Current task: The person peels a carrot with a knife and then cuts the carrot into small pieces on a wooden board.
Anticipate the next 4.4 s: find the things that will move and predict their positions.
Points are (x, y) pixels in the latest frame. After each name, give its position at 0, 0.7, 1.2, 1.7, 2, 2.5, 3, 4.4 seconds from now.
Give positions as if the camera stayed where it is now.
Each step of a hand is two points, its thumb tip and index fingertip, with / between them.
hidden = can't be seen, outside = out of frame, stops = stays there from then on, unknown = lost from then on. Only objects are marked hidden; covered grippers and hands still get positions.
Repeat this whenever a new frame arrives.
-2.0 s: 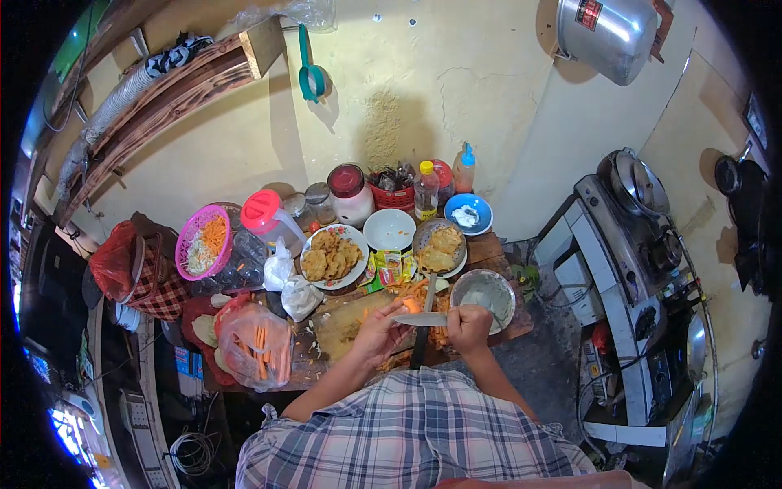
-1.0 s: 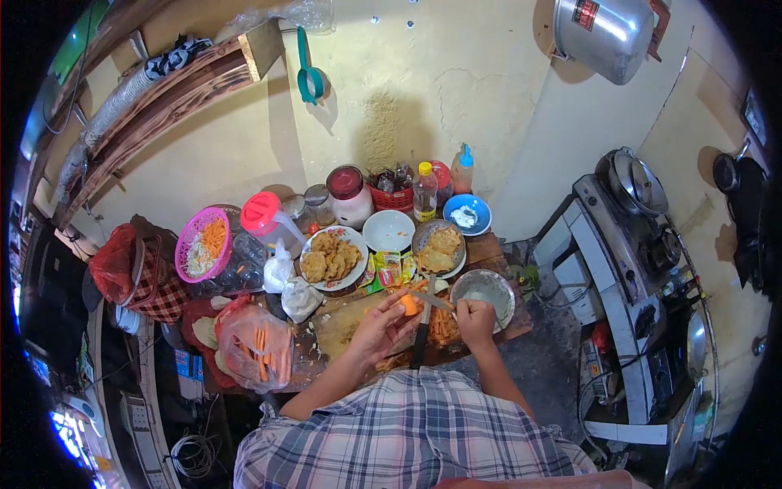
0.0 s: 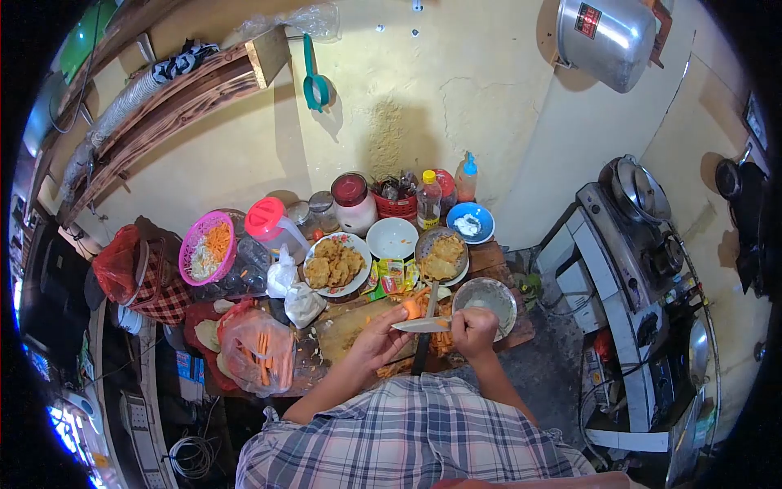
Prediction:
small kitchen knife: (434, 324) (429, 331) (426, 330) (424, 328) (421, 329) (422, 323) (422, 315) (444, 302)
carrot piece: (412, 311) (419, 316) (425, 316) (423, 314) (423, 316) (426, 317) (436, 333) (420, 312)
left hand: (400, 311)/(408, 304) (408, 316)/(415, 310) (415, 317)/(422, 311) (414, 319)/(420, 311) (412, 320)/(418, 315) (416, 320)/(420, 310) (429, 332)/(433, 324) (414, 310)/(420, 300)

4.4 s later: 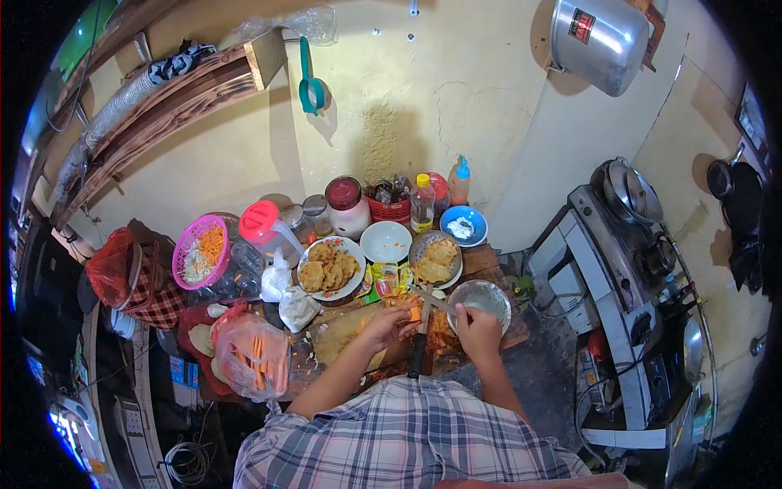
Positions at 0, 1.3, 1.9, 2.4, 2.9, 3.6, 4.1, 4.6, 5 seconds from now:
small kitchen knife: (440, 304) (421, 337) (427, 312) (424, 308) (453, 316) (439, 332) (428, 328) (418, 333) (419, 312)
carrot piece: (415, 314) (421, 322) (433, 339) (428, 340) (401, 319) (420, 322) (421, 320) (426, 329) (428, 338)
left hand: (409, 312)/(415, 303) (410, 321)/(420, 319) (425, 337)/(433, 333) (430, 344)/(428, 309) (414, 324)/(409, 304) (412, 322)/(420, 319) (412, 321)/(423, 319) (415, 329)/(424, 326) (421, 338)/(425, 338)
right hand: (459, 308)/(465, 318) (444, 326)/(454, 334) (451, 308)/(456, 321) (443, 315)/(450, 322) (466, 317)/(470, 326) (458, 322)/(466, 331) (448, 320)/(456, 330) (442, 323)/(448, 334) (441, 310)/(448, 324)

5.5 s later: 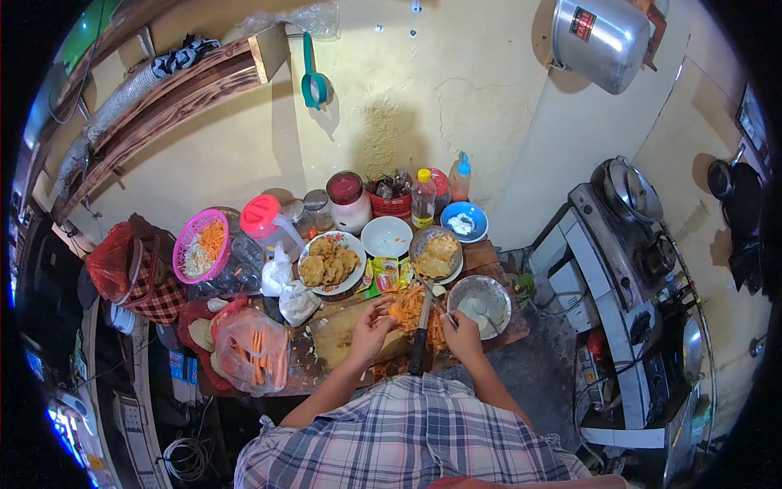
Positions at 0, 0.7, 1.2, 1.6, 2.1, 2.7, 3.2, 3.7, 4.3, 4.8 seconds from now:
small kitchen knife: (441, 307) (372, 351) (356, 348) (357, 352) (352, 347) (348, 351) (357, 356) (352, 350) (358, 355) (354, 350)
carrot piece: (390, 311) (327, 331) (306, 341) (317, 336) (339, 339) stops
left hand: (392, 316)/(392, 301) (329, 332)/(327, 325) (309, 344)/(305, 336) (318, 338)/(316, 333) (339, 342)/(337, 339) stops
right hand: (444, 316)/(448, 319) (375, 347)/(383, 346) (356, 365)/(365, 365) (359, 366)/(367, 366) (356, 362)/(365, 363) (351, 362)/(360, 364) (364, 371)/(372, 372) (357, 365)/(366, 366) stops

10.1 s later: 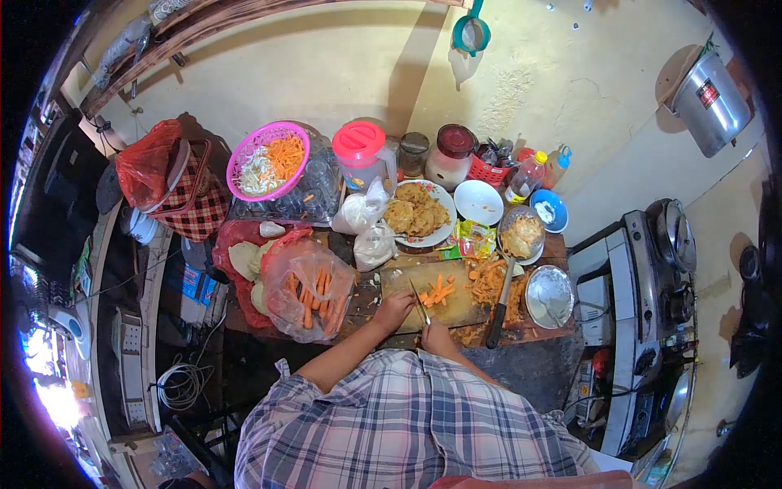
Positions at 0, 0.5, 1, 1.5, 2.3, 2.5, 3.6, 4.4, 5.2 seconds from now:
small kitchen knife: (422, 307) (420, 308) (420, 311) (421, 308) (418, 307) (417, 308) (421, 314) (470, 307) (489, 298)
carrot piece: (414, 298) (414, 299) (413, 300) (414, 299) (412, 301) (412, 302) (406, 304) (435, 289) (448, 269)
left hand: (413, 306)/(412, 301) (413, 305)/(413, 301) (414, 304)/(412, 301) (412, 304)/(411, 301) (411, 304)/(411, 300) (411, 304)/(411, 300) (412, 304)/(409, 300) (439, 295)/(438, 285) (455, 275)/(455, 263)
right hand: (424, 325)/(430, 325) (423, 325)/(428, 326) (423, 327)/(430, 327) (424, 325)/(429, 325) (421, 325)/(427, 327) (420, 327)/(426, 327) (424, 332)/(432, 327) (468, 330)/(470, 333) (485, 323)/(483, 329)

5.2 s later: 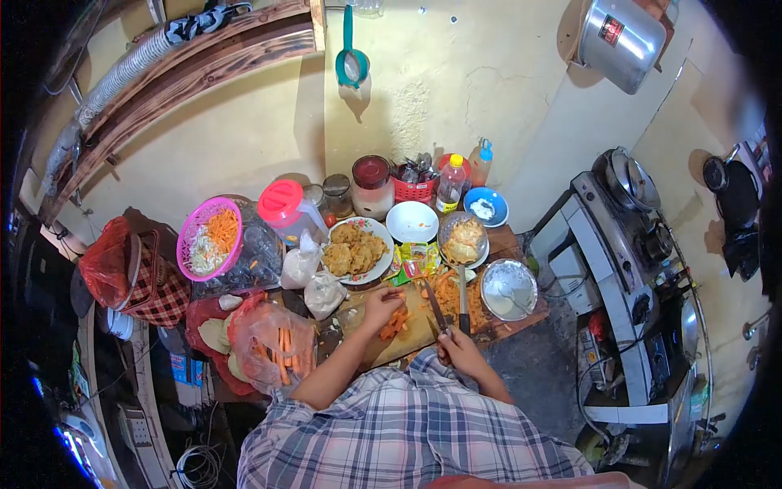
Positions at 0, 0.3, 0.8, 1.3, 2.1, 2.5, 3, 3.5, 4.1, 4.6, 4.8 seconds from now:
small kitchen knife: (437, 313) (465, 313) (480, 301) (488, 294) (482, 279) (486, 293) (485, 289) (484, 292) (475, 283) (486, 288) (488, 287)
carrot piece: (395, 296) (417, 284) (453, 286) (466, 281) (480, 293) (465, 278) (464, 284) (472, 282) (484, 297) (466, 275) (470, 276)
left hand: (403, 300)/(400, 288) (412, 286)/(418, 279) (443, 287)/(451, 281) (459, 281)/(465, 275) (472, 293)/(477, 286) (457, 280)/(464, 272) (466, 292)/(471, 282) (464, 285)/(470, 275) (477, 295)/(479, 285) (459, 277)/(465, 270) (460, 278)/(466, 269)
right hand: (440, 338)/(441, 344) (472, 309)/(465, 329) (508, 295)/(513, 308) (517, 287)/(521, 299) (509, 277)/(510, 288) (512, 283)/(513, 294) (511, 280)/(514, 292) (510, 281)/(513, 292) (500, 274)/(502, 284) (509, 276)/(511, 287) (511, 276)/(514, 289)

